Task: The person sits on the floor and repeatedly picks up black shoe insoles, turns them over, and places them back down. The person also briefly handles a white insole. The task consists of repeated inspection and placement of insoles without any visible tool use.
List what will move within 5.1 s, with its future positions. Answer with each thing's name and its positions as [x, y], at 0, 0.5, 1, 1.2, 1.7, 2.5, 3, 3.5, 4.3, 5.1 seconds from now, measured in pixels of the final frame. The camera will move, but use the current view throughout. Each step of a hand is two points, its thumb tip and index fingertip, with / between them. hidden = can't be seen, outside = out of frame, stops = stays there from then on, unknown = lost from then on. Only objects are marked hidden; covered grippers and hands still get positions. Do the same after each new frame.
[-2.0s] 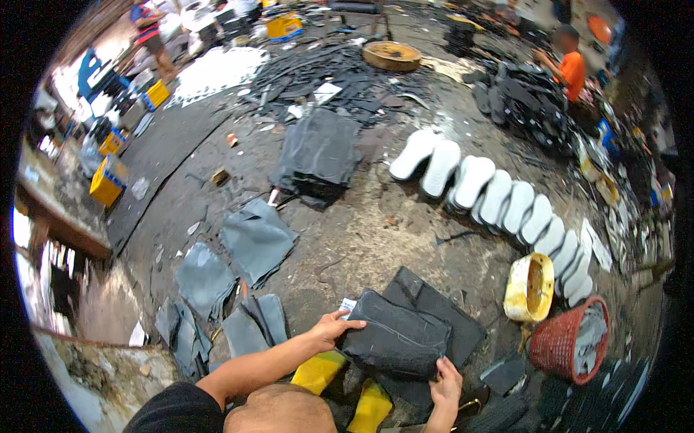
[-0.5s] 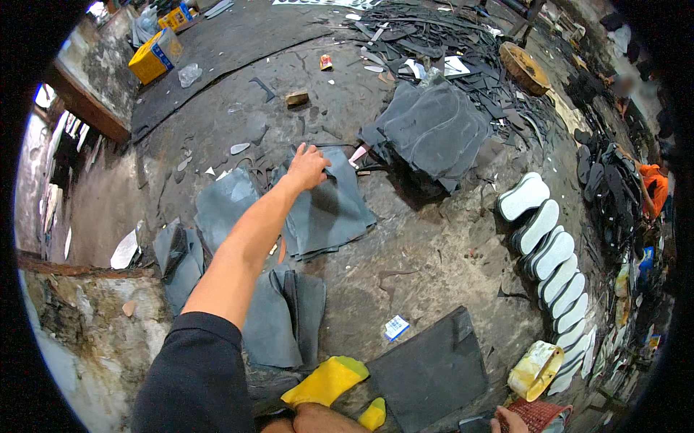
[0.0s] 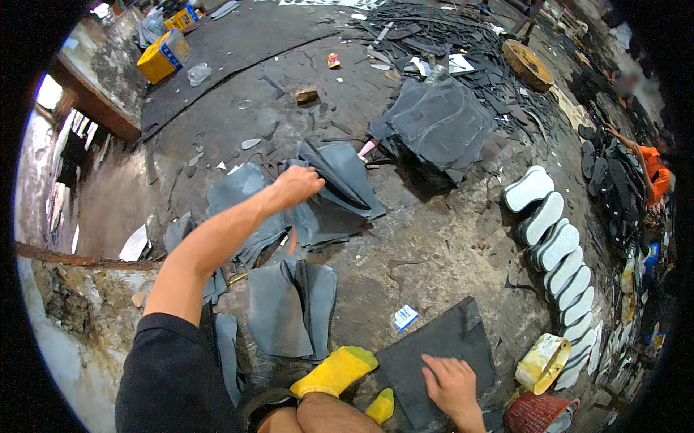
grey-backed black rubber sheet: [322, 211] [311, 208] [317, 213] [314, 222] [313, 241] [463, 382] [487, 373] [450, 369] [461, 369] [461, 369]
left hand: [307, 191]/[316, 184] [280, 212]/[283, 204] [309, 195]/[312, 193] [291, 209]/[303, 205] [241, 199]/[259, 189] [451, 328]/[451, 319] [500, 290]/[505, 257] [400, 351]/[416, 327] [502, 211]/[511, 173] [524, 180]/[515, 179]
right hand: [427, 374]/[427, 360] [343, 332]/[344, 318] [328, 253]/[356, 216] [336, 232]/[340, 215] [393, 258]/[391, 244] [482, 388]/[502, 384] [478, 402]/[495, 396] [432, 397]/[452, 399] [490, 340]/[502, 331] [478, 222]/[483, 220]

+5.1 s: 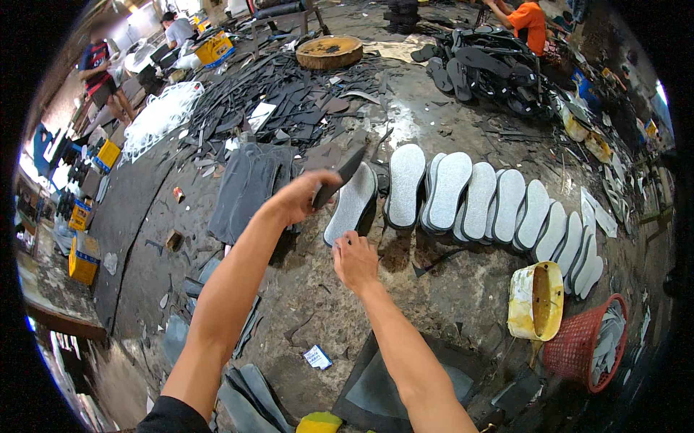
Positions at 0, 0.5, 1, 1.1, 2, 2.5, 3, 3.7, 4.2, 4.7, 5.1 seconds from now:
grey-backed black rubber sheet: [390, 388] [390, 388] [390, 388] [390, 388] [390, 388] [390, 388] [435, 378] [437, 357] [425, 382] [419, 384] [417, 388]
black and white insole: [339, 178] [367, 316] [407, 407] [405, 410] [400, 403] [414, 411] hidden hidden hidden hidden hidden
left hand: [330, 181]/[332, 184] [316, 300]/[322, 275] [368, 380]/[369, 367] [363, 389]/[364, 366] [353, 381]/[351, 372] [397, 413]/[414, 401] [395, 426]/[414, 413] [405, 432]/[405, 396] outside/[380, 407] outside/[366, 416] outside/[361, 416]
right hand: [336, 247]/[340, 241] [464, 334]/[467, 309] [456, 407]/[459, 398] [452, 411]/[456, 403] [437, 410]/[450, 402] [446, 415]/[466, 411] outside/[420, 431] [441, 432]/[453, 414] [518, 417]/[535, 412] outside outside

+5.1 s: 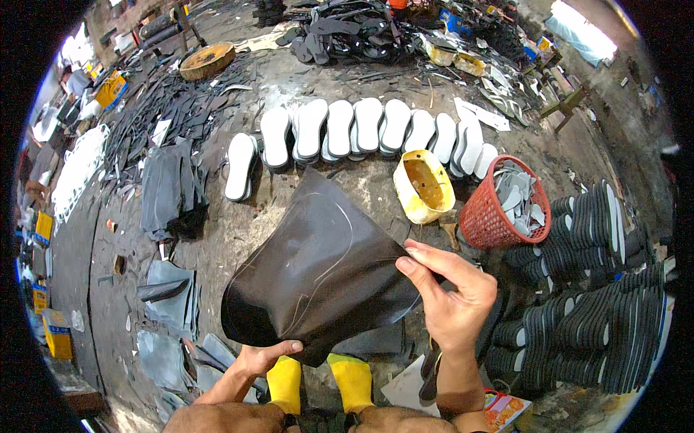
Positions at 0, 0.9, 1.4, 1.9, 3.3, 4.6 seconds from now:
grey-backed black rubber sheet: [320, 268] [319, 261] [333, 281] [329, 288] [347, 318] [349, 276]
left hand: [298, 347]/[294, 322] [310, 338]/[298, 302] [298, 273]/[294, 259] [288, 271]/[246, 224] [320, 332]/[315, 312] [313, 315]/[309, 308]
right hand: [403, 263]/[412, 249] [367, 251]/[393, 220] [372, 265]/[377, 242] [348, 283]/[350, 256] [385, 279]/[390, 273] [376, 284]/[411, 277]

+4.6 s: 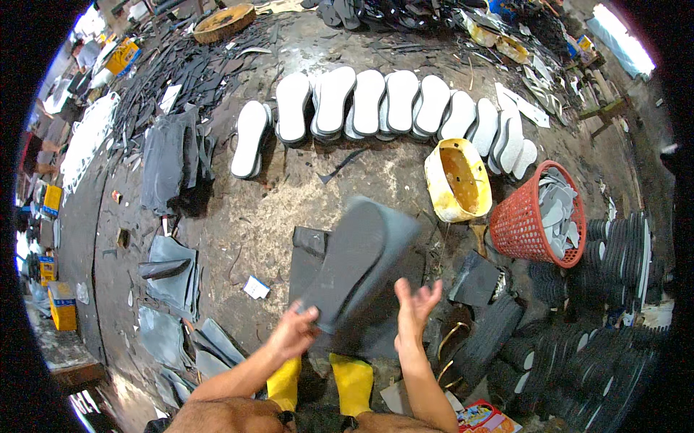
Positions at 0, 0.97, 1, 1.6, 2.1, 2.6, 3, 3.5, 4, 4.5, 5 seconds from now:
grey-backed black rubber sheet: [363, 268] [348, 305] [348, 305] [348, 305] [348, 305] [348, 305] [348, 305] [348, 305] [348, 305] [361, 225] [337, 207]
black and white insole: [349, 263] [342, 323] [342, 323] [342, 323] [342, 323] [342, 323] [342, 323] [342, 323] [342, 323] hidden hidden
black and white insole: [512, 141] [512, 141] [511, 136] [527, 127] [380, 216] [359, 272] [351, 284] [348, 287] [359, 289] hidden hidden
left hand: [319, 314]/[316, 304] [347, 348]/[359, 318] [345, 349]/[358, 319] [345, 289]/[347, 275] [308, 237]/[311, 226] [300, 252]/[309, 253] [306, 278]/[301, 269] [303, 280]/[298, 272] [337, 298]/[350, 269] [337, 342]/[342, 312] [312, 292]/[292, 257]
right hand: [392, 287]/[430, 280] [497, 155]/[512, 156] [498, 155]/[516, 156] [528, 133]/[525, 142] [429, 234]/[418, 193] [429, 270]/[427, 260] [397, 305]/[408, 291] [393, 307]/[404, 296] [368, 322]/[379, 311] [378, 268]/[385, 260] [339, 279]/[380, 227]

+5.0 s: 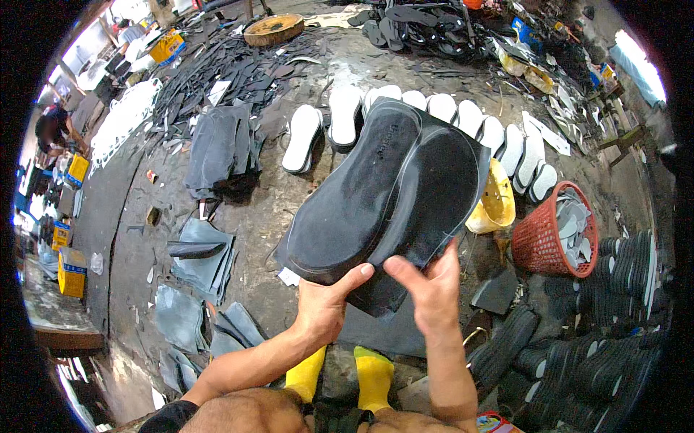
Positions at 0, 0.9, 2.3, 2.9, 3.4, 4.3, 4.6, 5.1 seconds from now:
grey-backed black rubber sheet: [385, 204] [377, 213] [374, 208] [418, 270] [385, 299] [407, 292] [417, 263] [400, 225]
left hand: [366, 267]/[346, 238] [353, 265]/[340, 240] [352, 270]/[339, 252] [394, 333]/[399, 273] [369, 324]/[383, 280] [339, 318]/[379, 302] [326, 287]/[345, 276] [377, 303]/[371, 272]
right hand: [395, 253]/[430, 214] [399, 267]/[423, 227] [404, 290]/[428, 258] [431, 286]/[442, 265] [390, 325]/[401, 287] [429, 325]/[425, 314] [424, 318]/[421, 318] [413, 296]/[427, 269]

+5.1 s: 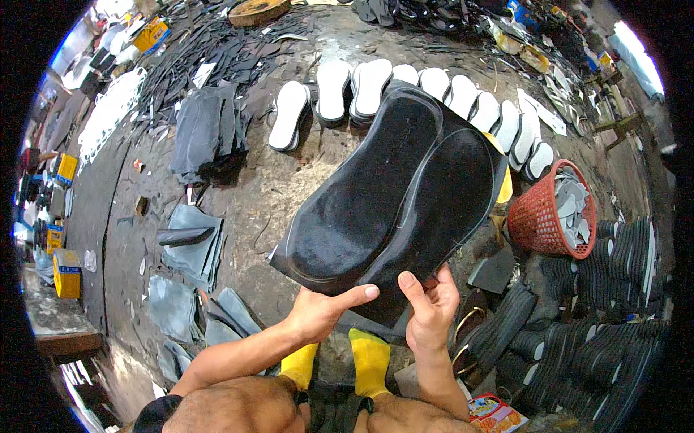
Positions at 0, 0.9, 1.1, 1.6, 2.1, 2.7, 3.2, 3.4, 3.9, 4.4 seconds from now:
grey-backed black rubber sheet: [393, 200] [388, 222] [387, 217] [387, 223] [386, 228] [385, 284] [375, 285] stops
black and white insole: hidden hidden hidden hidden hidden [391, 265] [392, 271] [392, 271] [383, 261] [507, 235]
left hand: [370, 285]/[363, 251] [362, 270]/[345, 237] [365, 275]/[347, 239] [364, 275]/[340, 240] [365, 275]/[342, 242] [342, 285]/[347, 277] [318, 276]/[319, 270] [364, 323]/[368, 300] [344, 311]/[350, 297] [364, 293]/[368, 271]
right hand: [408, 276]/[422, 247] [420, 287]/[424, 247] [421, 289]/[424, 248] [422, 296]/[419, 250] [422, 295]/[423, 250] [457, 254]/[462, 235] [440, 268]/[444, 261] [363, 268]/[361, 255] [365, 254]/[363, 239] [513, 269]/[532, 250]

